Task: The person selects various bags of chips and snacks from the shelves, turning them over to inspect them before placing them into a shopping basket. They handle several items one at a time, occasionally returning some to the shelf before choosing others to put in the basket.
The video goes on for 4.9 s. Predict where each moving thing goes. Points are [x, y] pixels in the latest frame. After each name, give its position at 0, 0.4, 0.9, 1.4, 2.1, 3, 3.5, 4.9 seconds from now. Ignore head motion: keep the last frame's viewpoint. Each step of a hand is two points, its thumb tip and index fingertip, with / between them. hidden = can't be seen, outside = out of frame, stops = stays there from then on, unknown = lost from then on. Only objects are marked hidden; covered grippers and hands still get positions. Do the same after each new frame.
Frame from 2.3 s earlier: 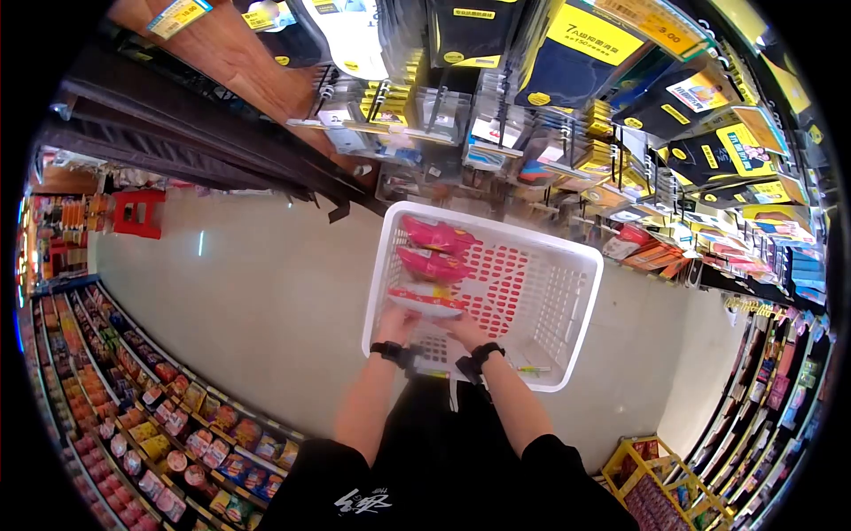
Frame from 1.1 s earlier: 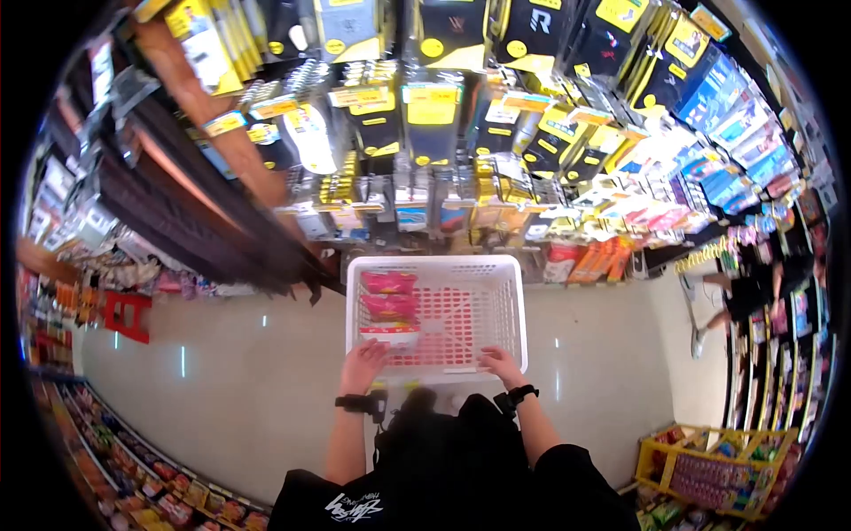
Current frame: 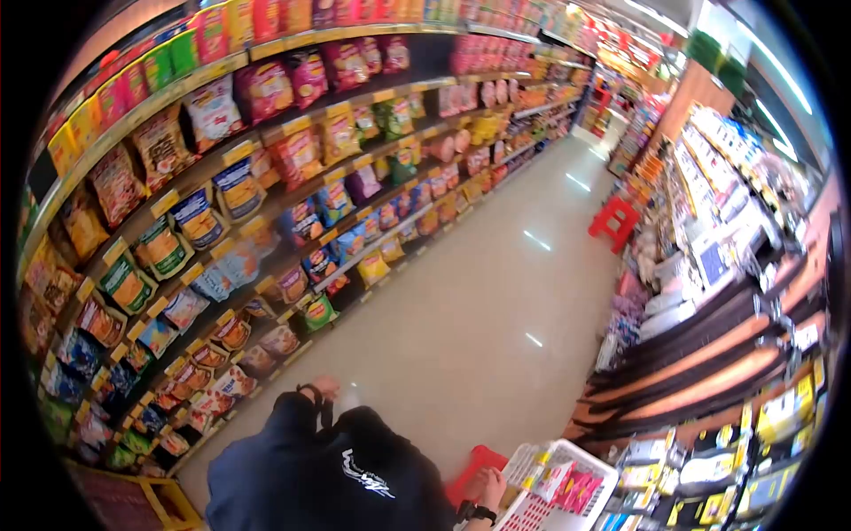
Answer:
beige and blue rice cracker pouch: [199, 219] [199, 219] [199, 219] [199, 219] [200, 222] [205, 226] [207, 231] [429, 432]
left hand: [336, 387]/[336, 390] [306, 411]/[308, 415] [284, 362]/[286, 367] [235, 303]/[236, 300] [177, 232]/[179, 230] [184, 231]/[185, 228] [185, 237]/[186, 236] [419, 405]/[416, 411]
right hand: [489, 467]/[489, 463] [441, 405]/[444, 402] [391, 347]/[393, 347] [340, 280]/[340, 283] [217, 204]/[215, 198] [217, 202]/[216, 205] [225, 214]/[224, 216] [433, 475]/[437, 468]

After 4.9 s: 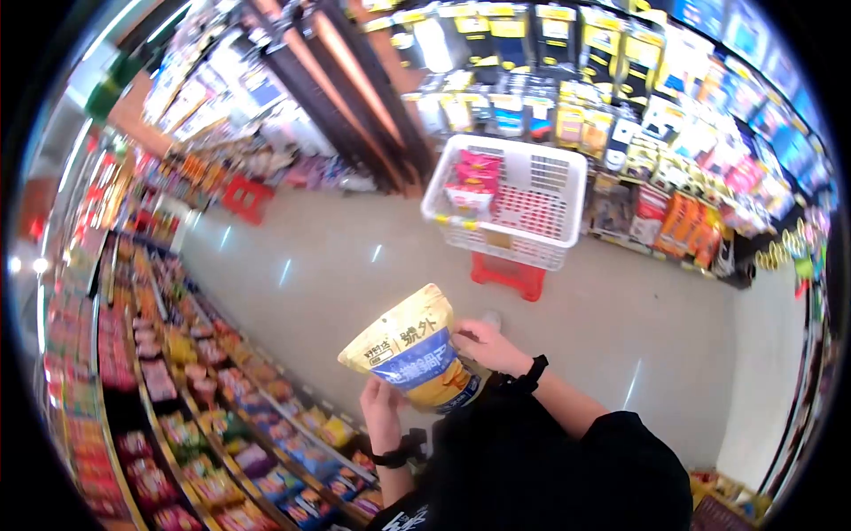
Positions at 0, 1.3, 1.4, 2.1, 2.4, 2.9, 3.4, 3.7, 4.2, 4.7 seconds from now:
beige and blue rice cracker pouch: [414, 354] [461, 215] [469, 212] [522, 171] [529, 181] [530, 191] [532, 181] [535, 189] [521, 174] [521, 174]
left hand: [386, 374]/[394, 375] [424, 201]/[428, 207] [433, 196]/[437, 202] [495, 160]/[500, 164] [503, 167]/[507, 169] [506, 182]/[508, 182] [517, 171]/[519, 174] [507, 162]/[509, 163] [501, 159]/[507, 159] [526, 176]/[530, 178]
right hand: [454, 337]/[448, 335] [490, 223]/[488, 208] [499, 221]/[497, 207] [559, 176]/[556, 170] [549, 189]/[550, 185] [543, 199]/[544, 193] [541, 197]/[543, 191] [527, 201]/[527, 198] [543, 192]/[547, 192] [595, 239]/[597, 234]

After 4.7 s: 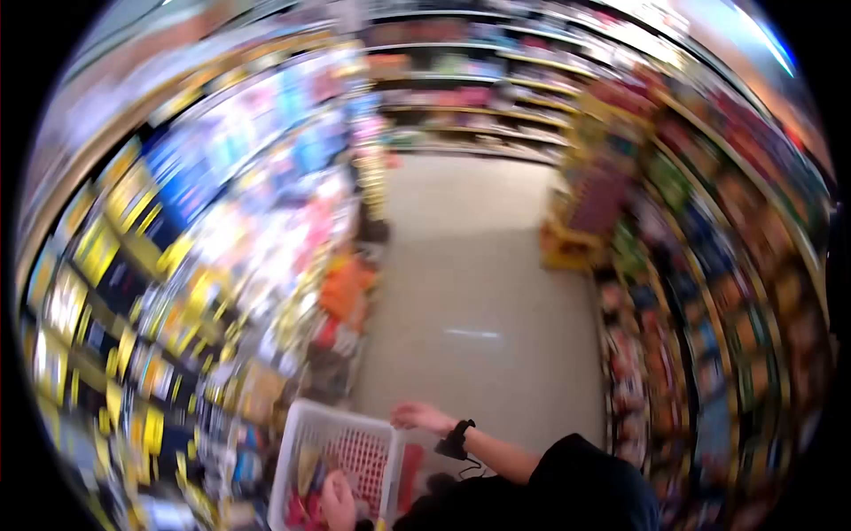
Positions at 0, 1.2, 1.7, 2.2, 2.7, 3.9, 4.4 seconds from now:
beige and green rice cracker pouch: hidden [754, 381] [754, 381] [754, 381] [752, 382] [743, 394] [675, 403]
left hand: [341, 477]/[340, 472] [596, 437]/[596, 435] [647, 369]/[647, 371] [675, 356]/[674, 360] [747, 371]/[748, 369] [744, 380]/[740, 381] [666, 412]/[660, 411]
right hand: [400, 410]/[392, 407] [596, 450]/[594, 448] [634, 410]/[632, 408] [678, 405]/[676, 404] [750, 402]/[755, 402] [747, 414]/[745, 416] [689, 406]/[686, 406]

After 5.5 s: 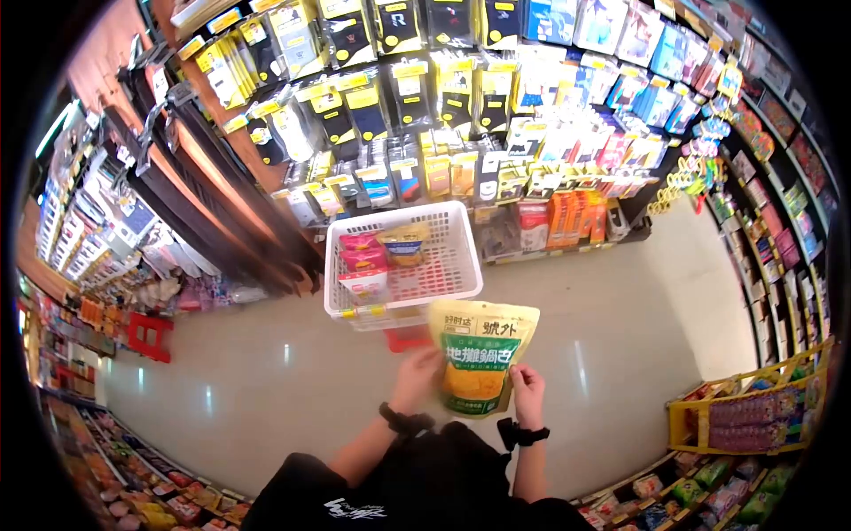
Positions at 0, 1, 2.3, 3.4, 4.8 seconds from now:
beige and green rice cracker pouch: [479, 357] [421, 249] [406, 257] hidden hidden
left hand: [441, 354]/[444, 349] [399, 262]/[399, 254] [397, 249]/[392, 253] [570, 314]/[572, 320] [678, 457]/[672, 462]
right hand: [514, 366]/[509, 368] [449, 248]/[448, 249] [426, 276]/[429, 270] [564, 424]/[567, 419] [623, 505]/[623, 504]

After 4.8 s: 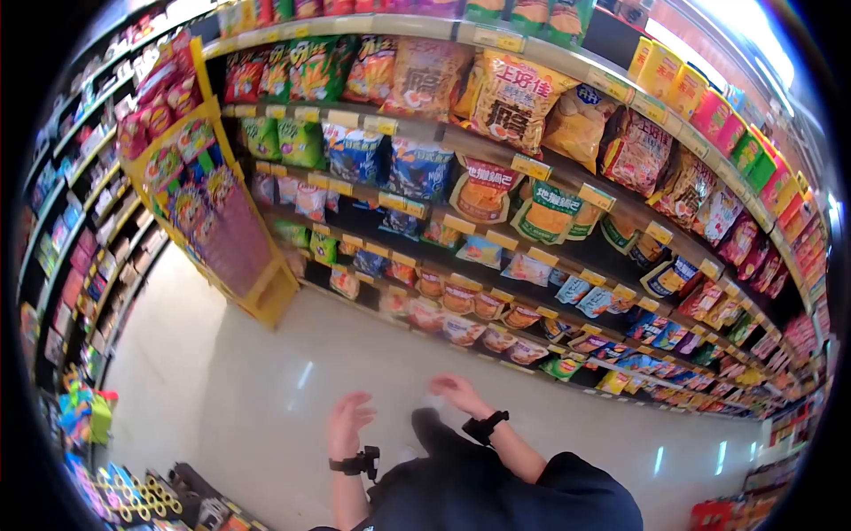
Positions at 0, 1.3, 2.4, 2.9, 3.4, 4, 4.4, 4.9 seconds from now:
beige and red rice cracker pouch: [483, 189] [478, 195] [547, 350] [543, 493] outside outside outside outside
left hand: [355, 397]/[362, 392] [463, 199]/[459, 178] [515, 346]/[537, 326] [525, 482]/[554, 478] outside outside outside outside
right hand: [435, 384]/[431, 381] [497, 197]/[517, 191] [532, 375]/[559, 377] [512, 508]/[522, 524] outside outside outside outside

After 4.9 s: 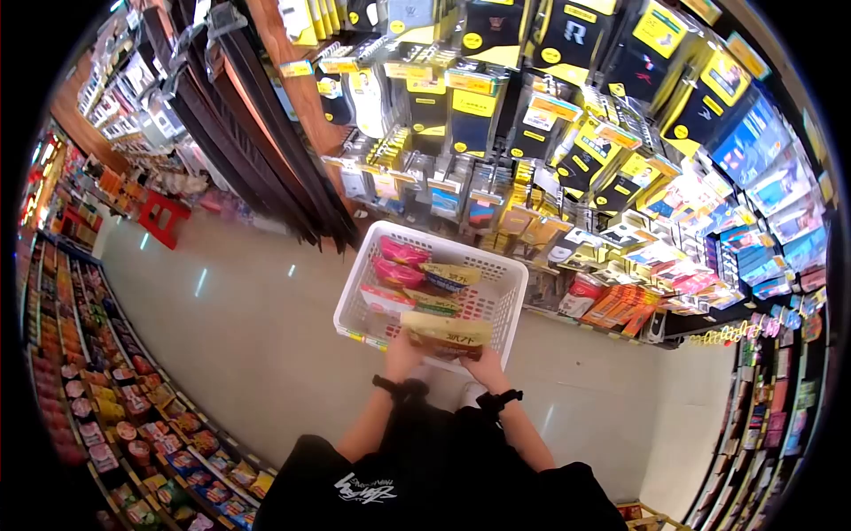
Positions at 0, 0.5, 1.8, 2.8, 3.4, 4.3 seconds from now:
left hand: [428, 341]/[418, 329] [427, 324]/[425, 314] [420, 303]/[431, 308] [577, 509]/[573, 510] outside outside
right hand: [462, 353]/[468, 342] [453, 337]/[456, 329] [489, 371]/[498, 361] [532, 516]/[532, 513] outside outside

